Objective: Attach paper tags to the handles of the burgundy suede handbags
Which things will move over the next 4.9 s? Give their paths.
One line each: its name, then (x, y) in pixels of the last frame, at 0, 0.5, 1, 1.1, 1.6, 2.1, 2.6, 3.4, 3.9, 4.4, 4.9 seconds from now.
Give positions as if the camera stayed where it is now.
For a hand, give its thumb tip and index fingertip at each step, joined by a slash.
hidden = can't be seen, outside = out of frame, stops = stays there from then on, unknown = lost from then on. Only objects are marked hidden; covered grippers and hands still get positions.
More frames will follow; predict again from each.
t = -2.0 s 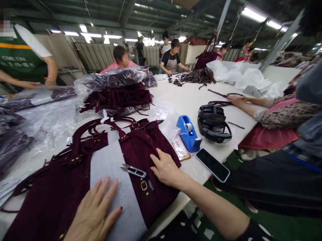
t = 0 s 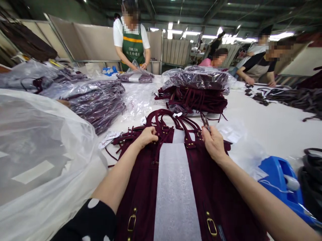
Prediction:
metal thread snips: (205, 123) (173, 130) (201, 182) (199, 125) (172, 145) (179, 155) (179, 151) (183, 124) (166, 123) (179, 130) (182, 122)
burgundy suede handbag with paper band: (175, 191) (174, 186) (176, 186) (174, 192) (176, 183) (187, 187) (183, 178) (177, 179) stops
left hand: (157, 139)/(155, 136) (149, 142)/(157, 140) (158, 148)/(161, 148) (154, 155)/(162, 151) (152, 134)/(153, 136) (164, 156)/(156, 155) (170, 131)/(163, 126) (165, 155)/(174, 147) (168, 157)/(174, 147) (161, 141)/(156, 130) (158, 129)/(157, 131)
right hand: (206, 127)/(204, 129) (174, 136)/(174, 137) (210, 175)/(197, 171) (197, 130)/(193, 130) (175, 150)/(173, 150) (183, 157)/(187, 161) (183, 155)/(186, 161) (182, 129)/(186, 134) (164, 126)/(166, 129) (176, 126)/(176, 130) (180, 115)/(181, 118)

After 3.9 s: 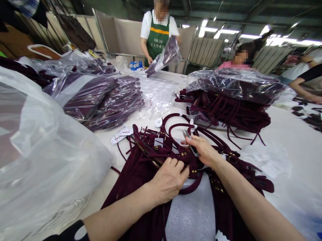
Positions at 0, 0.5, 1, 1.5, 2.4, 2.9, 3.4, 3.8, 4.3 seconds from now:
metal thread snips: (187, 136) (203, 149) (208, 138) (225, 140) (149, 133) (178, 146) (177, 146) (179, 136) (172, 127)
burgundy suede handbag with paper band: (189, 214) (190, 217) (190, 217) (190, 217) (187, 237) (186, 206) stops
burgundy suede handbag with paper band: (194, 161) (192, 158) (196, 154) (200, 155) (198, 168) (191, 170) (190, 166) (192, 159) (189, 153)
left hand: (182, 178)/(191, 166) (177, 155)/(173, 140) (176, 139)/(173, 139) (176, 136)/(173, 140) (183, 191)/(185, 176) (159, 133)/(160, 135) (155, 136)/(155, 136) (154, 131)/(154, 135) (159, 134)/(158, 136)
right hand: (184, 139)/(186, 143) (201, 144)/(200, 148) (208, 130)/(207, 133) (226, 131)/(223, 135) (154, 137)/(156, 135) (180, 148)/(182, 150) (180, 147)/(181, 150) (181, 139)/(181, 141) (172, 129)/(173, 130)

